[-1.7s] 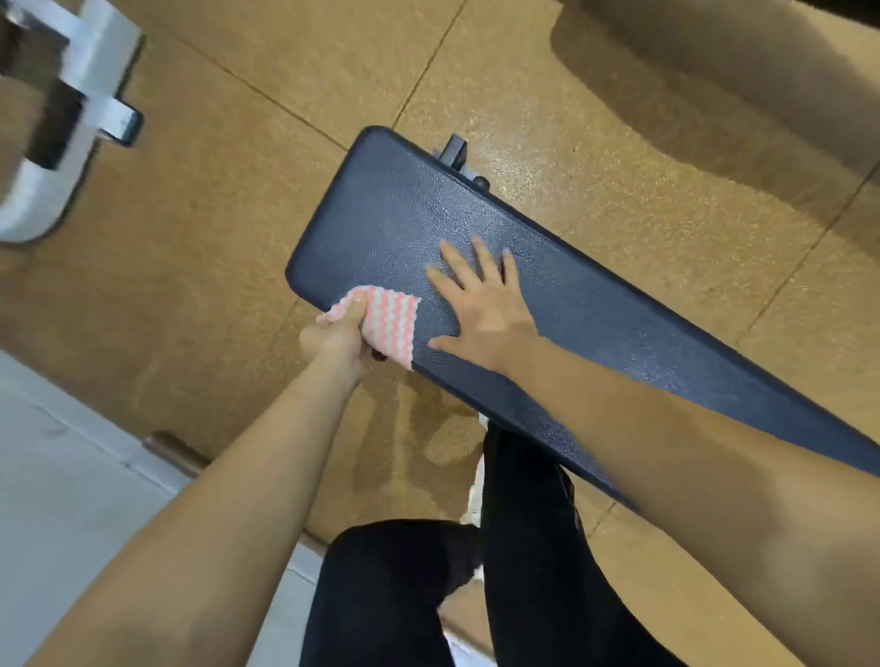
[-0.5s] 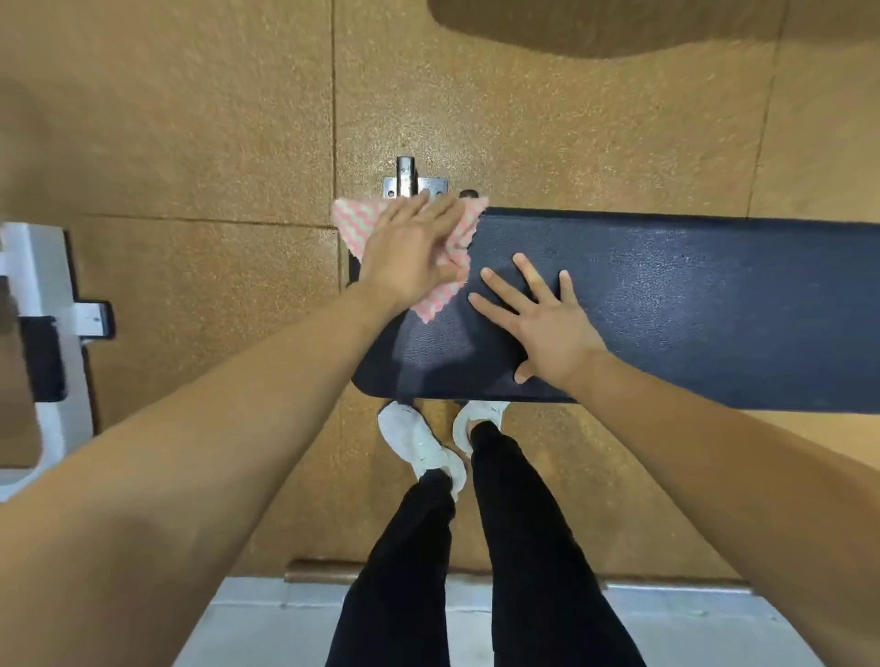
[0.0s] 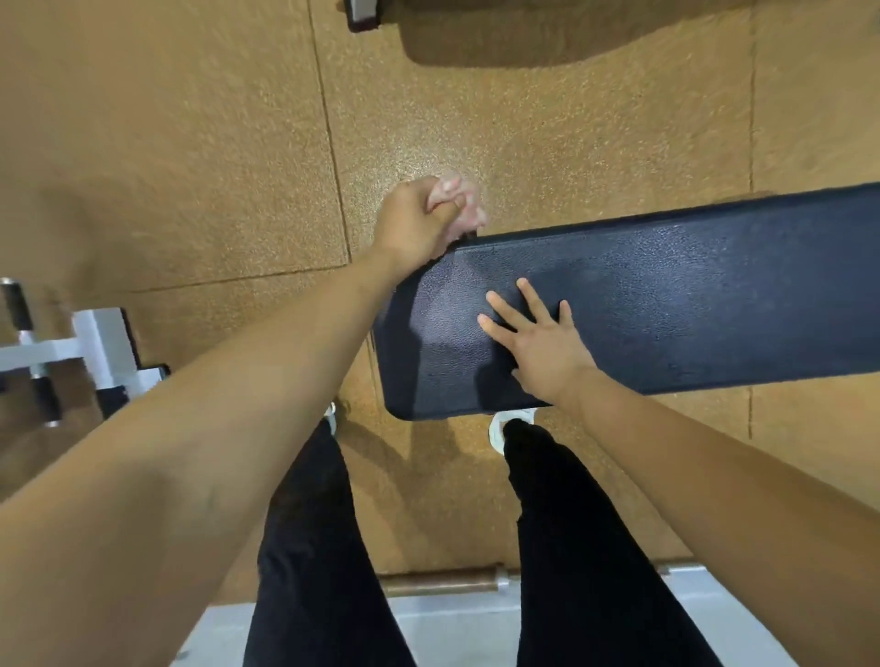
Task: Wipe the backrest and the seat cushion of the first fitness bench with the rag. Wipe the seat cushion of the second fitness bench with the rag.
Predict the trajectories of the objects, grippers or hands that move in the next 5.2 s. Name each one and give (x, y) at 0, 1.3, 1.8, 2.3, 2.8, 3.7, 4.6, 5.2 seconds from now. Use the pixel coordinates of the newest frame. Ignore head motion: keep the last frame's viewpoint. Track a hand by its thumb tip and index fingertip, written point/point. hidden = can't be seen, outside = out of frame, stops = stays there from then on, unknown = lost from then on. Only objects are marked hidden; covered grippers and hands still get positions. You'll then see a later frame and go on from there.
pink and white striped rag: (457, 206) outside outside outside outside outside outside outside
left hand: (459, 200)/(450, 215) outside outside outside outside outside outside outside
right hand: (517, 373)/(483, 312) outside outside outside outside outside outside outside

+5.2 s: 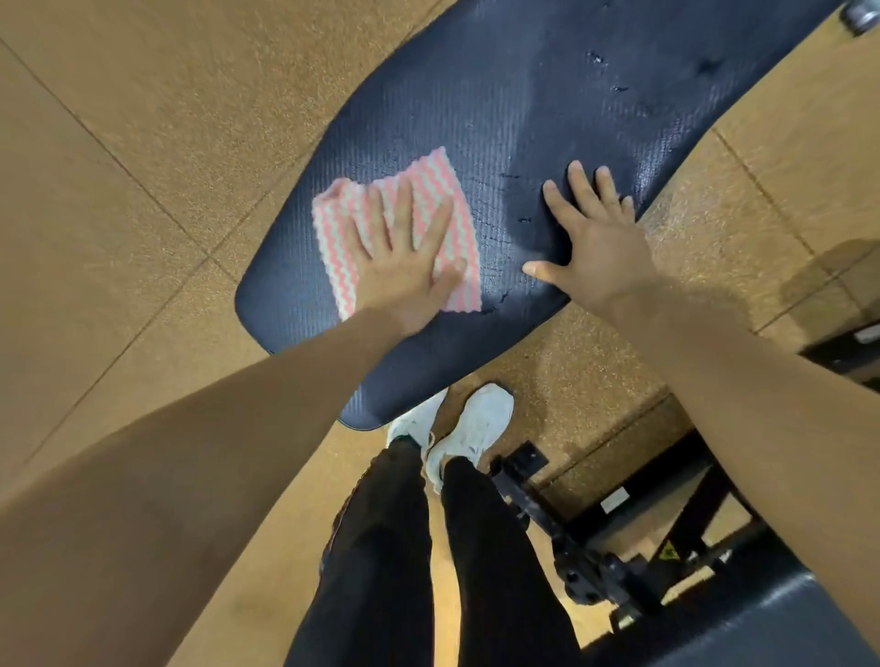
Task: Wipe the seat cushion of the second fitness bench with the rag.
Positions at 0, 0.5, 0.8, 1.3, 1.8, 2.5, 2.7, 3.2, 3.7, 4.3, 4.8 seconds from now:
pink and white striped rag: (397, 241) (403, 232) (378, 142) (463, 271) (468, 123) (578, 191) (577, 167) (549, 14) (592, 126) outside outside
left hand: (453, 258)/(438, 201) (464, 251)/(441, 190) (438, 142)/(402, 87) (525, 301)/(507, 237) (536, 133)/(510, 61) (654, 213)/(619, 152) (651, 189)/(631, 126) (625, 3)/outside (669, 142)/(642, 76) outside outside
right hand: (530, 262)/(555, 178) (551, 261)/(557, 180) (550, 258)/(555, 180) (555, 252)/(560, 192) (633, 90)/(640, 20) (694, 53)/outside (709, 53)/outside (712, 55)/outside (732, 59)/outside outside outside

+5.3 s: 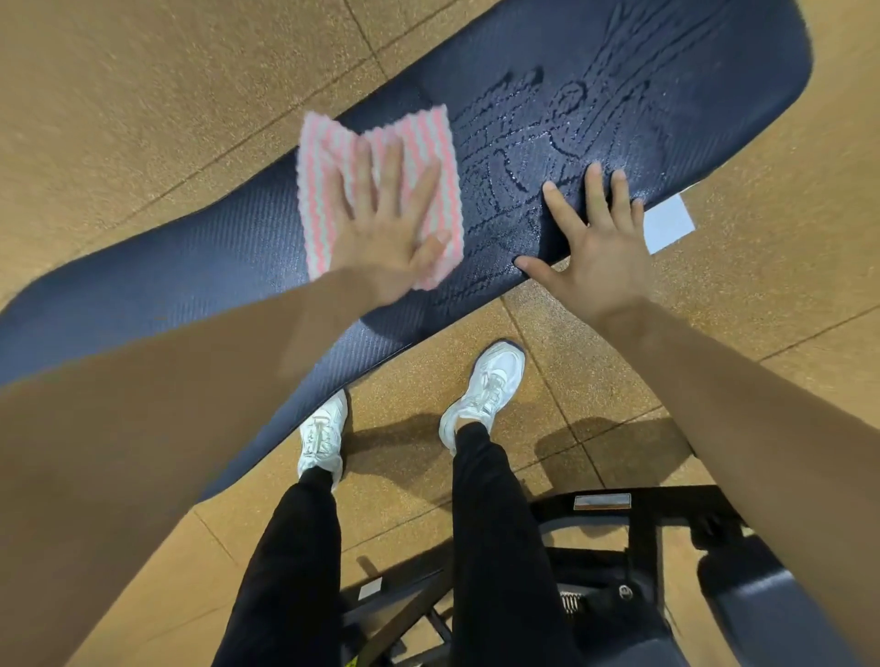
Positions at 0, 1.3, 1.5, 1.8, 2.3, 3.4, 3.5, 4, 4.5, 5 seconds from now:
pink and white striped rag: (381, 197) (499, 241) (510, 206) (532, 74) (548, 167) (605, 129) (605, 143) outside (725, 79) (751, 57)
left hand: (441, 227)/(426, 157) (551, 293)/(555, 224) (556, 254)/(565, 189) (578, 105)/(582, 20) (601, 226)/(603, 149) (658, 184)/(664, 112) (658, 203)/(656, 139) outside (769, 160)/(810, 93) (760, 67)/(803, 29)
right hand: (521, 253)/(556, 181) (651, 169)/(689, 96) (650, 169)/(688, 95) (650, 169)/(687, 97) (648, 168)/(684, 97) (741, 104)/(786, 45) (740, 104)/(784, 48) (743, 105)/(781, 61) (820, 118)/(823, 90) (777, 87)/(805, 64)

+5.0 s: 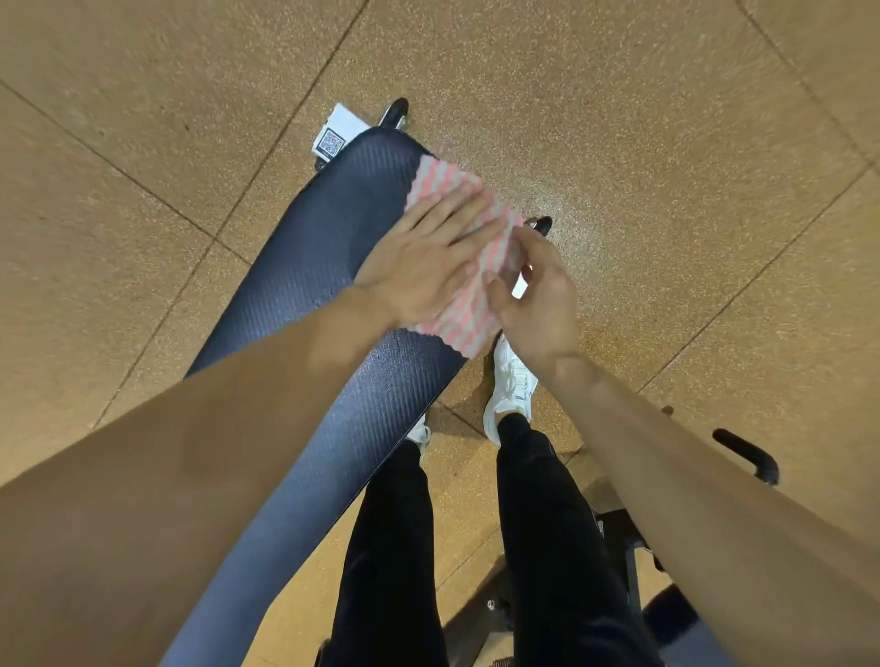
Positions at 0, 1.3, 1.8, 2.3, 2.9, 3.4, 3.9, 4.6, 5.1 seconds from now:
pink and white striped rag: (461, 254) (358, 196) (283, 281) (212, 379) (187, 427) (145, 485) (89, 553) (10, 646) outside
left hand: (470, 263)/(494, 214) (321, 202)/(320, 170) (244, 299)/(245, 298) (181, 400)/(170, 386) (160, 444)/(161, 426) (117, 498)/(118, 496) (49, 569)/(51, 556) outside outside
right hand: (488, 280)/(511, 237) (357, 171)/(340, 141) (269, 260)/(262, 237) (205, 373)/(204, 338) (171, 434)/(168, 395) (125, 488)/(131, 457) (78, 561)/(88, 529) outside outside

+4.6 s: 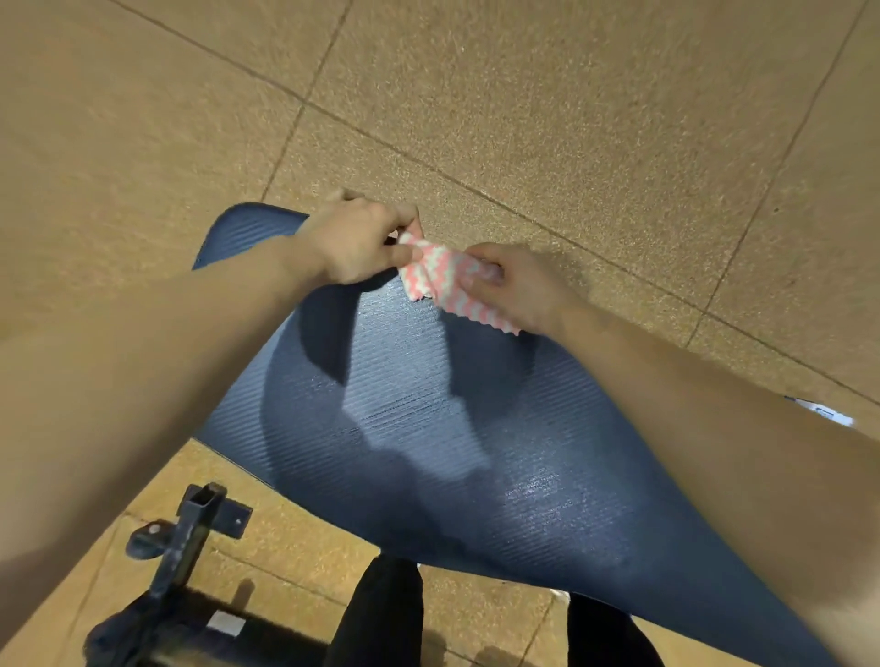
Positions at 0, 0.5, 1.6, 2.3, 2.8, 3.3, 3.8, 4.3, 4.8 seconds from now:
pink and white striped rag: (451, 282) (309, 246) (176, 407) (214, 426) (286, 474) (294, 477) (366, 509) (456, 540) (577, 577)
left hand: (415, 246)/(407, 234) (257, 207)/(264, 204) (169, 430)/(173, 439) (172, 426)/(179, 414) (270, 467)/(256, 469) (254, 464)/(262, 466) (304, 507)/(287, 527) (349, 558)/(360, 497) (410, 578)/(371, 506)
right hand: (460, 276)/(458, 263) (311, 245)/(320, 242) (170, 393)/(140, 367) (269, 481)/(237, 454) (309, 532)/(306, 512) (292, 508)/(280, 522) (373, 528)/(370, 526) (480, 545)/(458, 546) (609, 578)/(580, 579)

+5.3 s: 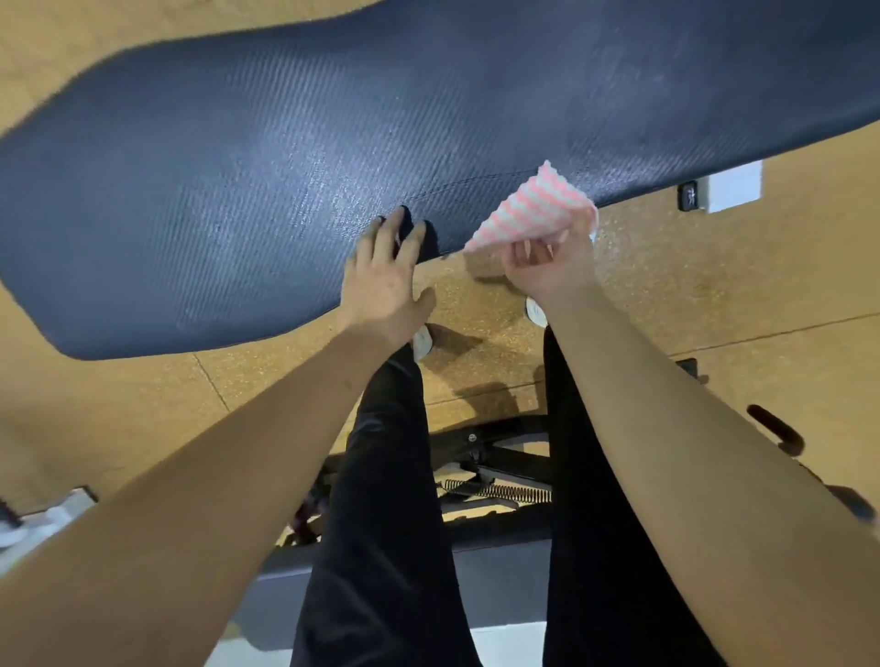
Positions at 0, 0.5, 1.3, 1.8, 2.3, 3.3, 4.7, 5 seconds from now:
pink and white striped rag: (536, 210) (627, 181) (796, 133) outside outside outside outside outside
left hand: (429, 291)/(417, 225) (478, 273)/(500, 196) (666, 218)/(697, 149) (724, 190)/(732, 122) (720, 195)/(726, 126) (734, 192)/(745, 116) outside outside
right hand: (568, 200)/(530, 218) (659, 158)/(639, 176) (858, 100)/(807, 130) outside outside outside outside outside

